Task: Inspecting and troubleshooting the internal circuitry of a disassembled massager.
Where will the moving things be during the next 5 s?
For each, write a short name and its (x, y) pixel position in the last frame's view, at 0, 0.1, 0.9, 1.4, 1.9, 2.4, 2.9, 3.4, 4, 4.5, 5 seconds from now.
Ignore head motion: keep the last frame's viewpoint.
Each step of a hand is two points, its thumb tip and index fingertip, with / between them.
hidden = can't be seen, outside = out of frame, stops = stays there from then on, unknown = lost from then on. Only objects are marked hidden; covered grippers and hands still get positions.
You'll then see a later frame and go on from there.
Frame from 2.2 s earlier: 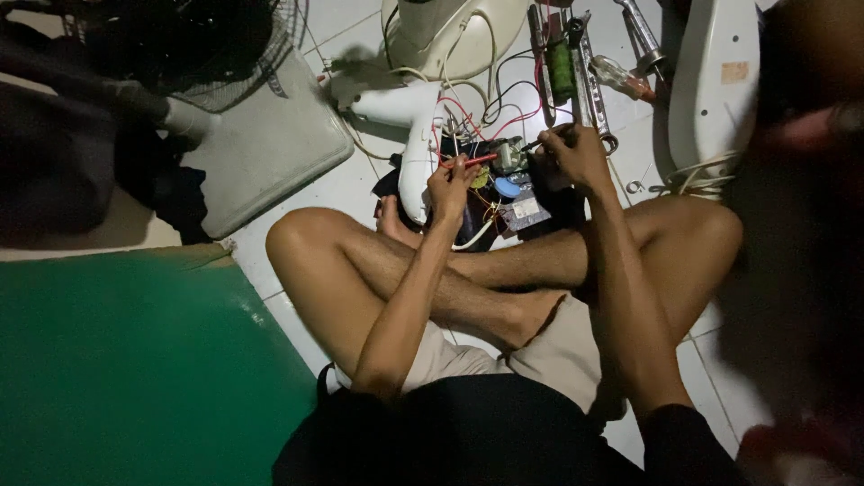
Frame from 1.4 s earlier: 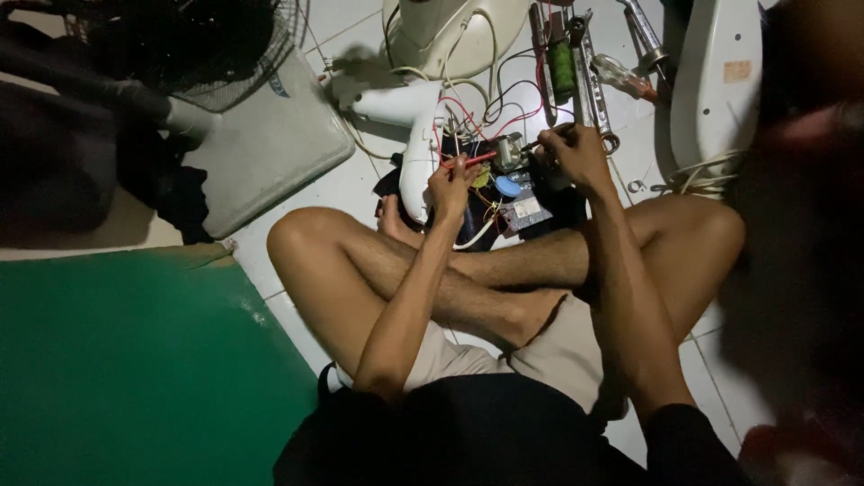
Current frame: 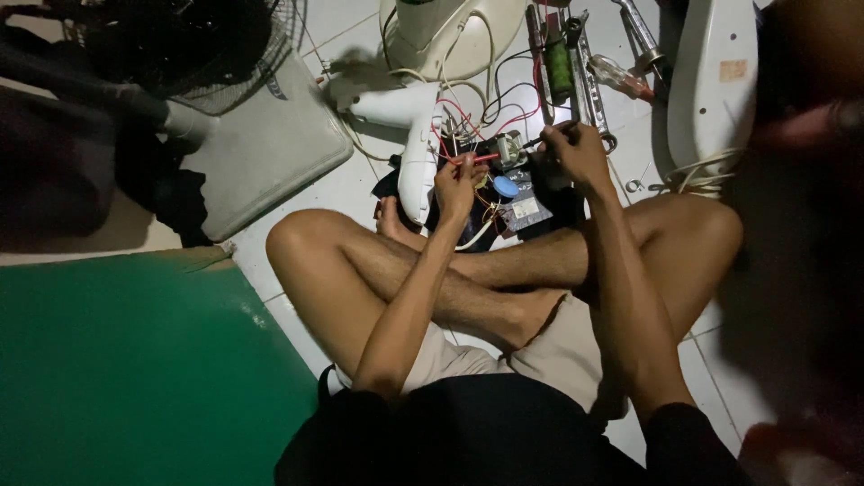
right hand: (542, 129)/(543, 138) (542, 129)/(543, 137) (539, 134)/(544, 139) (542, 126)/(545, 130) (549, 119)/(546, 128) (540, 124)/(539, 133) (547, 122)/(544, 131) (541, 125)/(542, 129) (549, 122)/(548, 127) (535, 124)/(532, 124) (537, 123)/(534, 122)

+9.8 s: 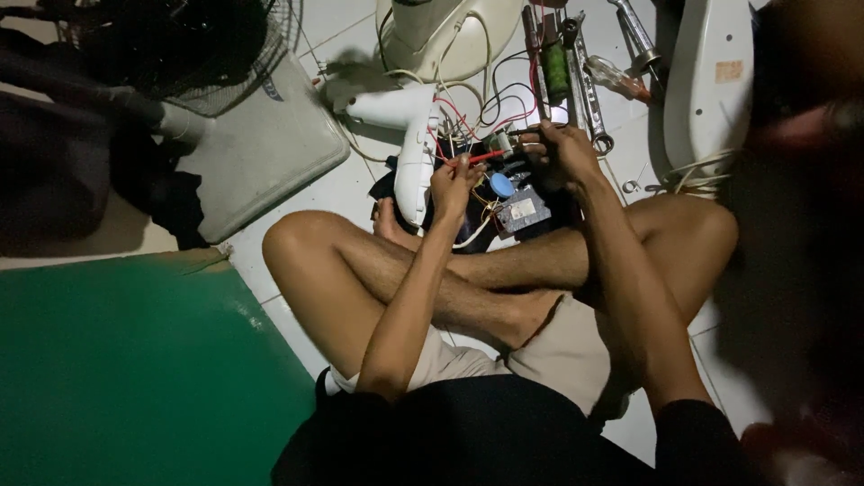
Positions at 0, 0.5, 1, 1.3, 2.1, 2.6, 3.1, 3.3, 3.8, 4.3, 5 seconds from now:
red multimeter probe: (481, 158) (479, 159) (474, 146) (467, 138) (464, 139) (468, 140) (474, 140) stops
left hand: (462, 158)/(466, 155) (461, 158)/(465, 155) (460, 147)/(464, 142) (460, 146)/(459, 134) (455, 147)/(458, 137) (458, 148)/(462, 137) stops
right hand: (542, 119)/(534, 130) (543, 120)/(536, 133) (539, 117)/(536, 118) (538, 124)/(536, 117) (520, 136)/(521, 121) stops

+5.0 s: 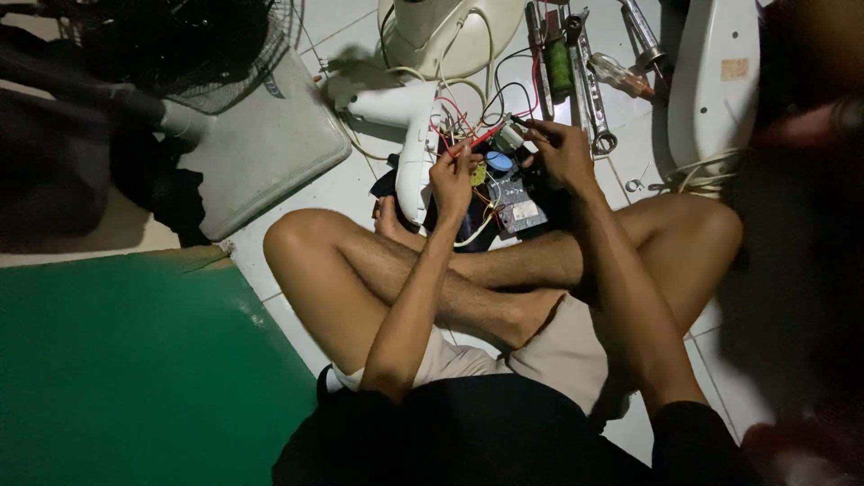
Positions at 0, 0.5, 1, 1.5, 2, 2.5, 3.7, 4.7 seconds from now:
right hand: (523, 138)/(522, 124) (540, 132)/(536, 133) (529, 135)/(527, 130) (539, 132)/(532, 122) (538, 133)/(536, 119) (538, 133)/(536, 116) (544, 130)/(542, 118) (549, 124)/(546, 112)

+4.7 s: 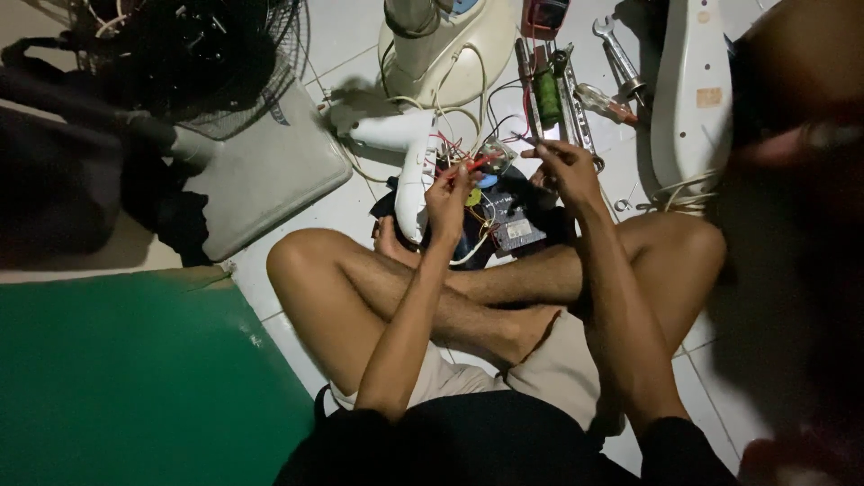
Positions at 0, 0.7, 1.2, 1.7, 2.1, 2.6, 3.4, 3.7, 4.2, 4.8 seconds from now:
red multimeter probe: (475, 165) (435, 125) (492, 147) (569, 43) (509, 121) (522, 151) (534, 143) (570, 133) hidden hidden
black multimeter probe: (539, 144) (643, 105) (750, 36) (642, 73) (587, 92) (592, 55) (580, 46) stops
left hand: (465, 166)/(467, 160) (427, 91)/(438, 109) (508, 153)/(502, 148) (574, 46)/(572, 36) (504, 112)/(479, 95) (516, 143)/(491, 117) (520, 157)/(511, 156) (562, 159)/(548, 148) (527, 145)/(526, 137) (442, 190)/(449, 175)
right hand: (540, 147)/(537, 136) (668, 100)/(669, 94) (773, 2)/(768, 11) unknown

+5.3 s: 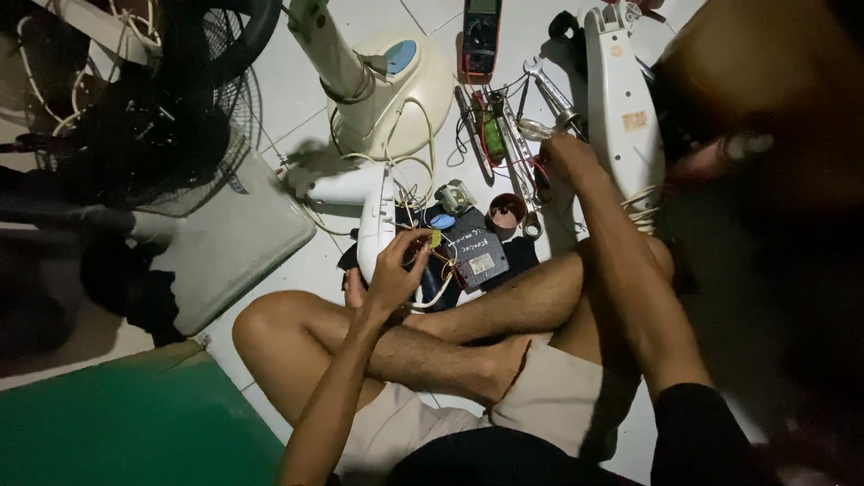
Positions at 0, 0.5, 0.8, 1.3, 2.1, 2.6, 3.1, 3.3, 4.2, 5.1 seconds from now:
left hand: (426, 248)/(432, 234) (456, 295)/(461, 282) (470, 305)/(476, 294) (475, 303)/(479, 292) (481, 334)/(473, 344) (484, 333)/(472, 345) (485, 334)/(473, 345) (485, 335)/(475, 345) (478, 329)/(472, 339) (480, 329)/(472, 340)
right hand: (547, 162)/(544, 159) (556, 137)/(554, 120) (564, 132)/(560, 133) (561, 131)/(557, 115) (563, 151)/(557, 144) (537, 110)/(523, 90) (535, 114)/(526, 106) (541, 113)/(525, 93) (554, 156)/(555, 152) (555, 145)/(554, 152)

